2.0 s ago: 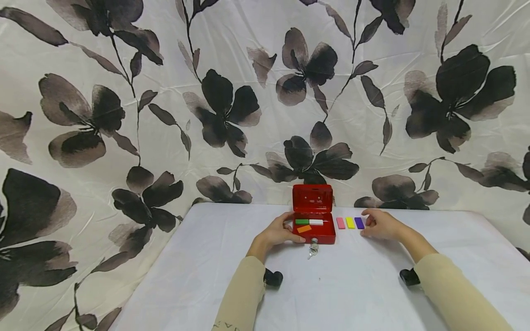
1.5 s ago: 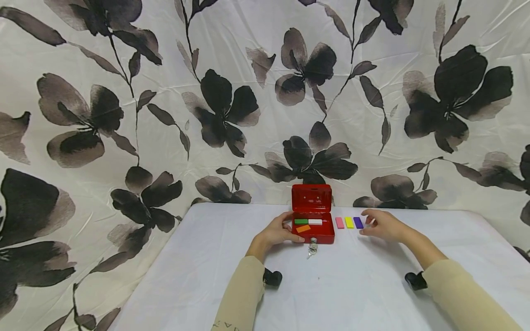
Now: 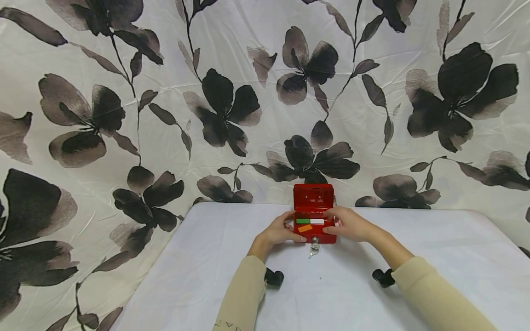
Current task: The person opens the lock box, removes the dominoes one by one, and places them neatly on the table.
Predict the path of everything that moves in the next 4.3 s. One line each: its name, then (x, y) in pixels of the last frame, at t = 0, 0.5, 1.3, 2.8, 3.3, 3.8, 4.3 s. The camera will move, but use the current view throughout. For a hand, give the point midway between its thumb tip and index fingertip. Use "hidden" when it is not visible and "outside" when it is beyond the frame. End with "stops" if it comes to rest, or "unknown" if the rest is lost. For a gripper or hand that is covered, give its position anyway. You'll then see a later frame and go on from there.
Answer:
right hand: (315, 223) (303, 226) (301, 230) (294, 228) stops

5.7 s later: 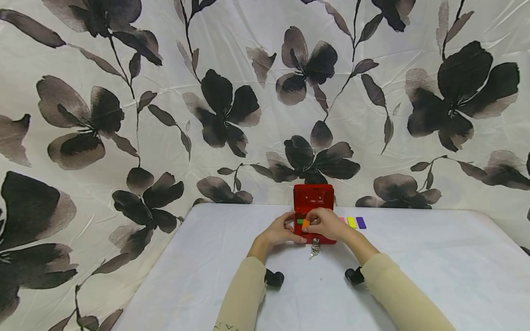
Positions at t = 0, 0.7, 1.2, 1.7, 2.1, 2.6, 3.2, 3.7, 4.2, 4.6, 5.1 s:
orange domino: (306, 225) (313, 225) (320, 224) (336, 224) (351, 222) (368, 220) stops
right hand: (296, 224) (303, 223) (310, 224) (326, 224) (340, 223) (357, 221) stops

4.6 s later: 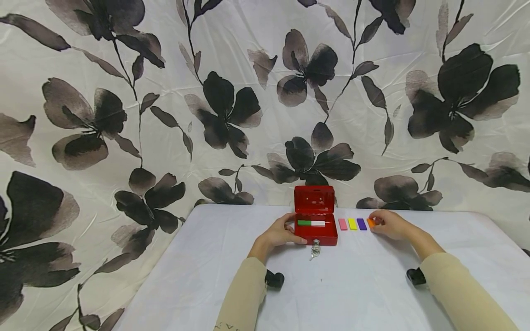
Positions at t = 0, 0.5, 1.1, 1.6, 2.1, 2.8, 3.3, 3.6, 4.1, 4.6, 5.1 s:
right hand: (360, 224) (360, 223) (365, 223) (359, 222) (343, 224) (320, 223) (313, 223) (310, 225) (311, 227) stops

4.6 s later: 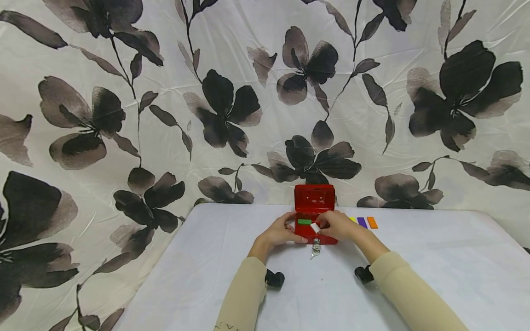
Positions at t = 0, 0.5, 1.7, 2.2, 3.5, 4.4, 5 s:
white domino: (316, 227) (315, 228) (315, 228) (316, 225) (334, 220) (364, 219) (381, 221)
right hand: (309, 228) (308, 228) (308, 229) (308, 226) (326, 221) (354, 221) (371, 222)

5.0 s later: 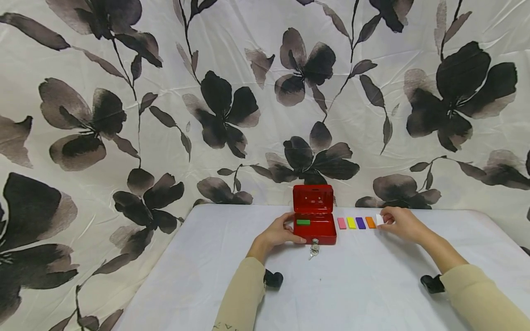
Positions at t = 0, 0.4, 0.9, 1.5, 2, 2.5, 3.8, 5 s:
right hand: (369, 222) (372, 222) (372, 221) (371, 222) (370, 222) (374, 222) (343, 225) (305, 224)

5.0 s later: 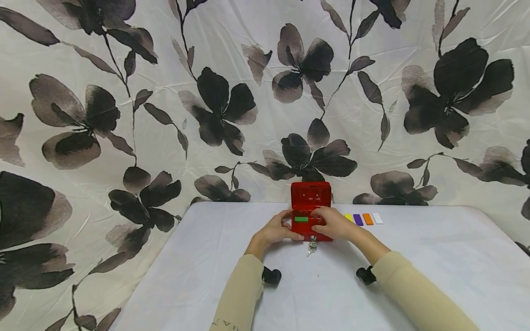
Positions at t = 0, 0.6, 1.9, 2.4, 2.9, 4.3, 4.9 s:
right hand: (303, 221) (298, 221) (293, 223) (291, 224) (289, 223) (291, 223) (293, 220)

